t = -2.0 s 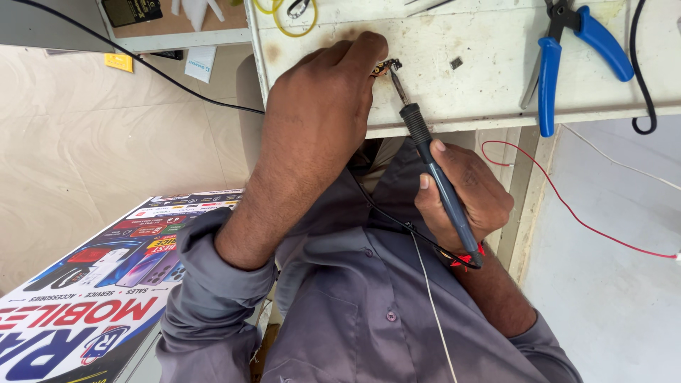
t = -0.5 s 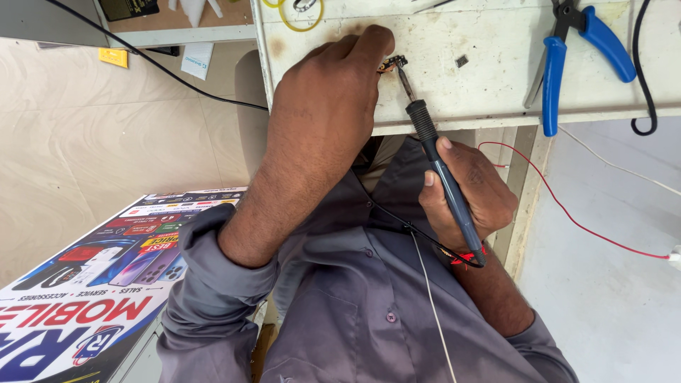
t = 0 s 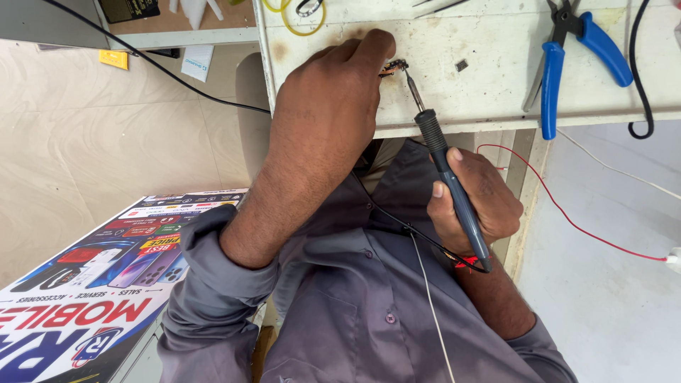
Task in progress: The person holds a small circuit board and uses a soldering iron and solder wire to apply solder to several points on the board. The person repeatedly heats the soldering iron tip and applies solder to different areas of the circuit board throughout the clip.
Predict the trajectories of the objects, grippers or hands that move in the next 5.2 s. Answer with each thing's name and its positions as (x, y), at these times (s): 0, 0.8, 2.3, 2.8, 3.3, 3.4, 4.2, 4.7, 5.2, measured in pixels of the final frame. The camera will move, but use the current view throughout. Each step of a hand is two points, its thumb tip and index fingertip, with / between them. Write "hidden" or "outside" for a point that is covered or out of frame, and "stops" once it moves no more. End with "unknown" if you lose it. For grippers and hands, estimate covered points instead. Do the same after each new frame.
right hand: (438, 176)/(452, 148) (430, 170)/(447, 143) stops

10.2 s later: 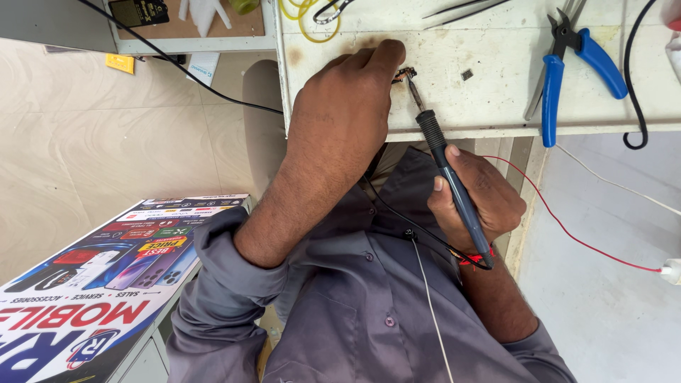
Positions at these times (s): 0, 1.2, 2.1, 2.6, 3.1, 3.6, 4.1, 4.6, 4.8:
blue-grey soldering iron: (449, 177) (452, 177) (455, 179) (474, 177) (520, 197) (550, 155) (572, 109) (563, 119) (560, 121)
small black circuit board: (403, 73) (404, 74) (407, 68) (389, 76) (389, 76) (389, 76) (389, 76) (380, 80) (381, 82)
purple and white solder wick spool: hidden hidden hidden (386, 87) (329, 93) (328, 98) (322, 85) (321, 70) (321, 70)
left hand: (379, 80)/(390, 51) (380, 80)/(391, 50) (382, 74)/(391, 50) (384, 88)/(387, 64) (335, 85)/(340, 74) (351, 82)/(338, 78) (344, 81)/(334, 59) (378, 104)/(365, 68) (377, 104)/(369, 80)
right hand: (436, 170)/(455, 147) (440, 174)/(454, 147) (443, 176)/(461, 152) (462, 177)/(483, 149) (521, 210)/(535, 169) (511, 129)/(540, 113) (518, 84)/(525, 58) (505, 90)/(514, 68) (501, 96)/(513, 71)

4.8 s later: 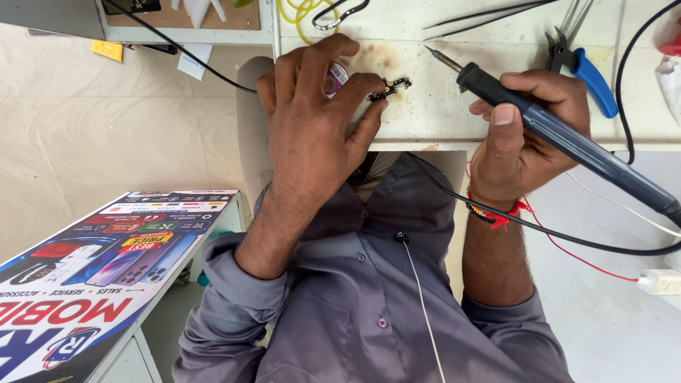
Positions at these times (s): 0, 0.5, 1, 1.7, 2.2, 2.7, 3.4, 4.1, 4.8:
blue-grey soldering iron: (562, 135) (559, 138) (556, 152) (551, 154) (552, 155) (543, 151) (537, 149) (542, 151) (545, 139)
left hand: (381, 108)/(374, 84) (379, 109)/(371, 89) (379, 110)/(372, 93) (363, 124)/(345, 73) (328, 101)/(349, 69) (380, 120)/(369, 94) (380, 116)/(369, 102) stops
right hand: (506, 107)/(518, 83) (507, 110)/(519, 86) (510, 136)/(519, 109) (488, 133)/(500, 111) (488, 130)/(499, 110) (473, 124)/(487, 109) (467, 123)/(482, 108) (472, 127)/(486, 108) (481, 125)/(492, 105)

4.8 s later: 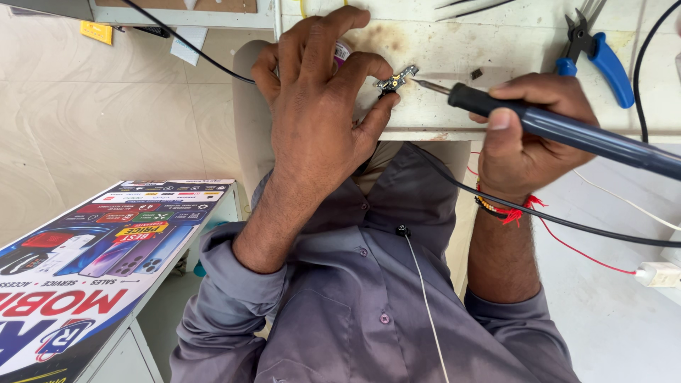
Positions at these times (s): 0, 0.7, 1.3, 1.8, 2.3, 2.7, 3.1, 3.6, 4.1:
blue-grey soldering iron: (562, 129) (560, 131) (558, 131) (559, 129) (562, 127) (580, 127) (582, 127) (563, 127) (558, 126)
right hand: (496, 113)/(506, 93) (491, 109)/(500, 91) (491, 109)/(501, 92) (491, 106)/(501, 94) (501, 102)/(510, 93) (532, 117)/(535, 93) (539, 118)/(539, 93) (499, 114)/(507, 98) (492, 109)/(502, 97)

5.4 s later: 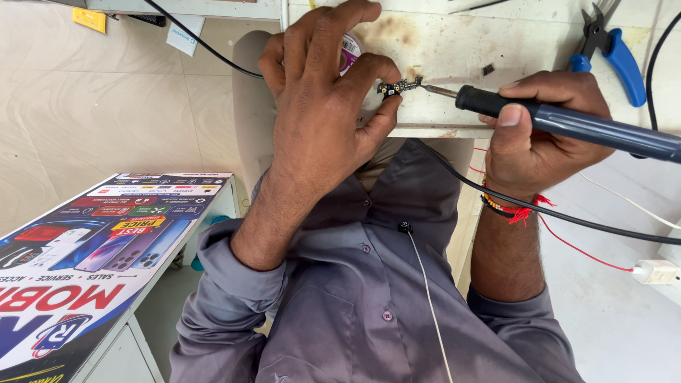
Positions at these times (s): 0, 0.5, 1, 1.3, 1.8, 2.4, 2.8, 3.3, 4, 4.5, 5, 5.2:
blue-grey soldering iron: (570, 123) (569, 123) (568, 120) (569, 120) (578, 119) (588, 119) (590, 120) (603, 123) (517, 193) (512, 193) (497, 191) (494, 189)
purple and white solder wick spool: (347, 53) (347, 53) (347, 53) (347, 53) (347, 53) (347, 53) (347, 68) (394, 74) (429, 63) (423, 78) (437, 67) (438, 69)
left hand: (389, 97)/(382, 87) (389, 98)/(382, 85) (391, 100)/(382, 85) (392, 103)/(383, 86) (390, 103)/(383, 83) (320, 87)/(333, 53) (346, 95)/(335, 46) (377, 76)/(391, 55) (409, 61)/(423, 42) (393, 68)/(417, 55) (409, 58)/(432, 40) (415, 56)/(432, 40)
right hand: (506, 108)/(514, 93) (503, 109)/(511, 92) (502, 106)/(511, 92) (504, 107)/(511, 90) (529, 111)/(528, 88) (542, 108)/(542, 89) (541, 106)/(537, 87) (556, 111)/(552, 81) (481, 150)/(501, 129) (474, 159)/(493, 138) (455, 153)/(480, 134) (448, 151)/(475, 132)

